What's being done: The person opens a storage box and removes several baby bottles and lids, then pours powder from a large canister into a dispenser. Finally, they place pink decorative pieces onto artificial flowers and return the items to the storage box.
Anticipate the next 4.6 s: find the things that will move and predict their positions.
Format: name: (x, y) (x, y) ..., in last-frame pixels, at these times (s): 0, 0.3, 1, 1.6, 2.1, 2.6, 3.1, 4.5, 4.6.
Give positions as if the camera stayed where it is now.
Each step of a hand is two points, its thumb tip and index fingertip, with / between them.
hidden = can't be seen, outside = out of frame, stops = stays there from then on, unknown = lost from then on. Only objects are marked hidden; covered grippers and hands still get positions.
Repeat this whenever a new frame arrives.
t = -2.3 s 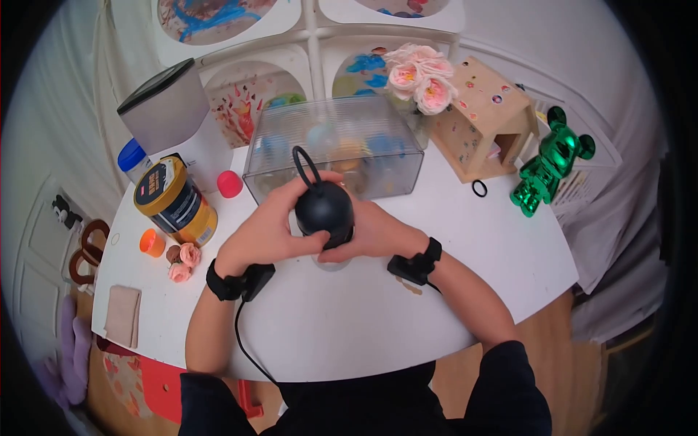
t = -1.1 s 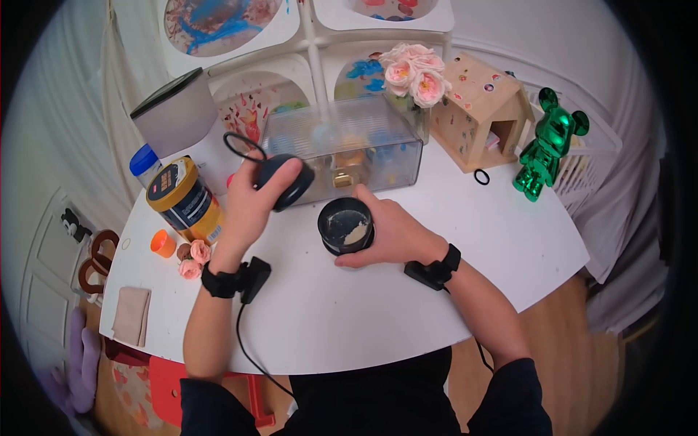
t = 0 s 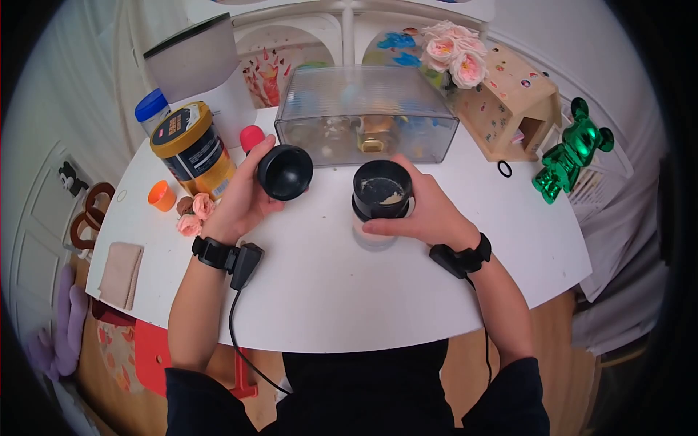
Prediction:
black domed dispenser lid with loop: (285, 172) (273, 168) (294, 176) (302, 182) (283, 186) (293, 186) stops
black dispenser compartment: (382, 191) (382, 191) (383, 192) (384, 192) (383, 192) (374, 195) (388, 184) (382, 169) (383, 170)
pink dispenser compartment: (376, 222) (374, 225) (374, 225) (373, 226) (373, 225) (367, 230) (390, 219) (383, 203) (385, 204)
gray dispenser compartment: (374, 239) (374, 238) (374, 240) (374, 240) (373, 240) (370, 242) (385, 233) (380, 224) (381, 222)
left hand: (267, 137)/(292, 157) (257, 134)/(288, 161) (273, 137)/(310, 166) (292, 148)/(300, 172) (304, 187)/(267, 171) (297, 194)/(263, 135) (397, 207)/(382, 158) (409, 178)/(357, 158) (407, 181)/(353, 161)
right hand: (366, 231)/(375, 177) (366, 231)/(377, 177) (368, 232)/(378, 178) (369, 232)/(378, 176) (367, 235)/(375, 177) (376, 243)/(371, 183) (387, 231)/(381, 173) (371, 219)/(382, 190) (372, 221)/(382, 189)

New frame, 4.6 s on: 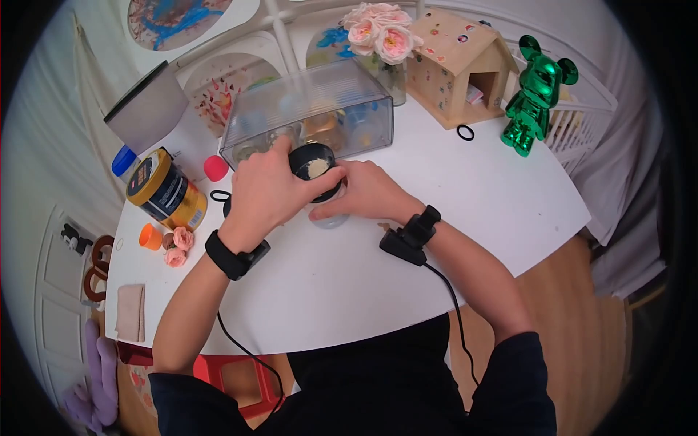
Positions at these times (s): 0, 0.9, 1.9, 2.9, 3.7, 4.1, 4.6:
black dispenser compartment: (314, 170) (322, 170) (322, 171) (322, 169) (293, 200) (302, 206) (302, 206)
pink dispenser compartment: (329, 201) (331, 199) (329, 202) (330, 200) (348, 187) (338, 192) (342, 160)
gray dispenser compartment: (329, 219) (331, 218) (332, 218) (331, 218) (350, 218) (343, 223) (357, 186)
left hand: (337, 175)/(287, 169) (342, 192)/(317, 132) (342, 178)/(301, 127) (336, 179)/(316, 128) (302, 206)/(289, 168) (323, 214)/(319, 160) (352, 178)/(340, 139)
right hand: (315, 221)/(327, 186) (323, 224)/(327, 180) (323, 226)/(327, 179) (323, 226)/(326, 177) (356, 225)/(342, 181) (359, 233)/(339, 187) (357, 204)/(346, 164)

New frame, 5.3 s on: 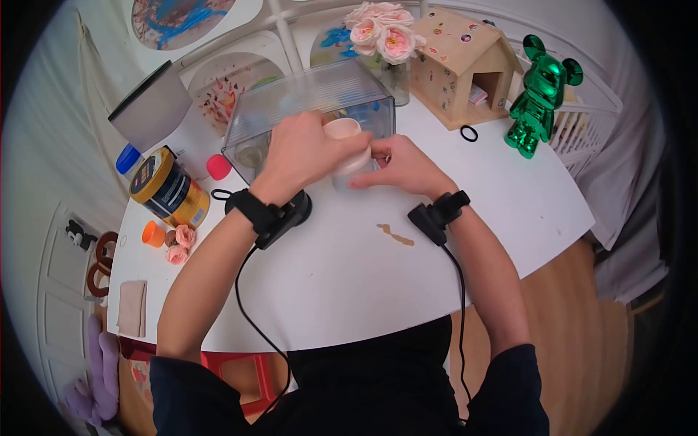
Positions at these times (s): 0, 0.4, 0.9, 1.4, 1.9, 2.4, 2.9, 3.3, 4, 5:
pink dispenser compartment: (348, 145) (356, 147) (359, 149) (361, 144) (360, 147) (362, 148) (359, 149) (360, 150) (347, 148) (335, 187)
gray dispenser compartment: (356, 177) (364, 175) (369, 172) (376, 167) hidden hidden hidden hidden (360, 179) (393, 166)
left hand: (368, 142)/(327, 135) (377, 143)/(332, 138) (375, 136)/(330, 148) (371, 145)/(336, 137) (371, 156)/(340, 141) (373, 160)/(342, 145) (379, 144)/(331, 147) (377, 143)/(330, 155) (366, 134)/(319, 155) (344, 204)/(320, 179)
right hand: (352, 190)/(350, 165) (352, 189)/(360, 144) (353, 193)/(358, 140) (353, 189)/(359, 144) (357, 190)/(360, 144) (358, 190)/(361, 143) (357, 191)/(367, 146) (355, 193)/(368, 148) (359, 195)/(360, 140) (399, 194)/(386, 146)

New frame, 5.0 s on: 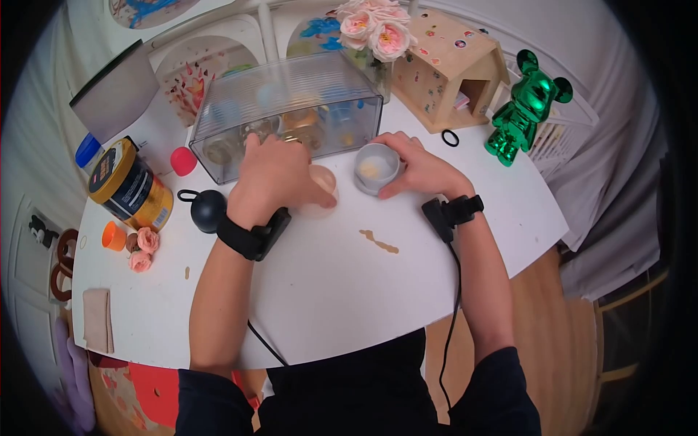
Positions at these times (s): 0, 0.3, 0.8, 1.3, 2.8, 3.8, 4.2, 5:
gray dispenser compartment: (377, 169) (371, 162) (369, 156) (358, 154) (330, 159) (327, 166) (322, 171) (319, 168)
left hand: (327, 208)/(299, 180) (328, 214)/(305, 182) (332, 216)/(309, 178) (261, 180)/(256, 158) (302, 212)/(297, 190) stops
right hand: (383, 198)/(370, 147) (380, 189)/(362, 140) (376, 181)/(360, 134) (361, 187)/(351, 134) (358, 170)/(309, 148) (341, 176)/(304, 168) (342, 184)/(299, 173) (324, 191)/(303, 175)

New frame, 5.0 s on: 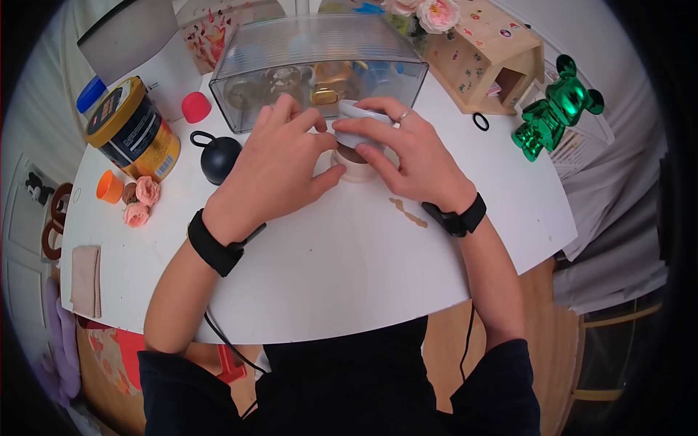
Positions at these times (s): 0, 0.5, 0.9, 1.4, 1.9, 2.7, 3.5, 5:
black dispenser compartment: (303, 155) (303, 155) (303, 155) (303, 155) (303, 155) (303, 155) (275, 157) (305, 186)
pink dispenser compartment: (354, 159) (354, 159) (354, 159) (354, 159) (354, 159) (354, 159) (360, 133) (353, 142)
gray dispenser compartment: (361, 123) (360, 123) (360, 123) (361, 121) (399, 108) (409, 151) stops
left hand: (331, 169)/(329, 149) (328, 170)/(327, 148) (328, 169)/(330, 149) (325, 170)/(329, 149) (324, 172)/(333, 147) (318, 163)/(326, 136) (290, 180)/(252, 147) (315, 213)/(295, 167)
right hand: (363, 150)/(343, 129) (365, 147)/(344, 125) (365, 146)/(343, 125) (364, 146)/(344, 123) (409, 92)/(392, 81) (421, 109)/(421, 111) (360, 164)/(370, 113) (373, 168)/(345, 115)

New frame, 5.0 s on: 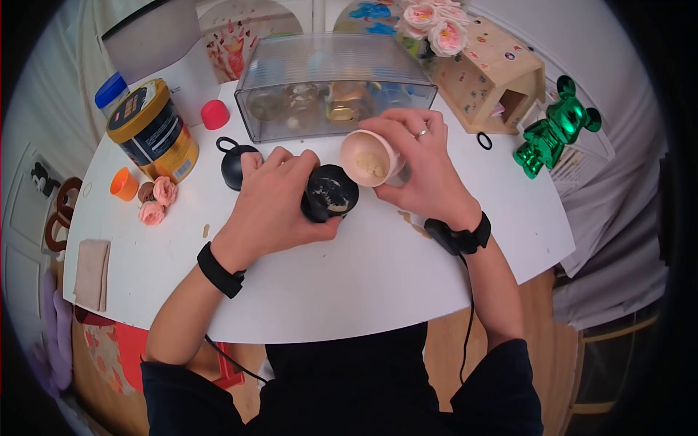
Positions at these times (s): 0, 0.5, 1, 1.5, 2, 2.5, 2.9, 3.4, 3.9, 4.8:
black dispenser compartment: (329, 193) (340, 195) (341, 199) (340, 201) (336, 201) (335, 204) (339, 202) (339, 199) (320, 177) (303, 167)
pink dispenser compartment: (371, 157) (362, 155) (355, 159) (351, 166) (330, 175) (329, 181) (333, 181) (358, 168) (417, 134) (375, 165)
left hand: (330, 221)/(315, 177) (337, 225)/(323, 175) (336, 229)/(324, 179) (333, 230)/(320, 182) (331, 226)/(313, 187) (333, 227)/(312, 192) (328, 226)/(313, 189) (337, 232)/(321, 186) (328, 194)/(305, 160) (265, 105)/(238, 99)
right hand: (385, 182)/(363, 132) (377, 167)/(342, 147) (373, 169)/(332, 158) (372, 175)/(331, 167) (354, 175)/(325, 176) (353, 174)/(325, 176) (363, 171)/(326, 172) (376, 193)/(353, 139) (408, 164)/(421, 113) (372, 193)/(384, 148)

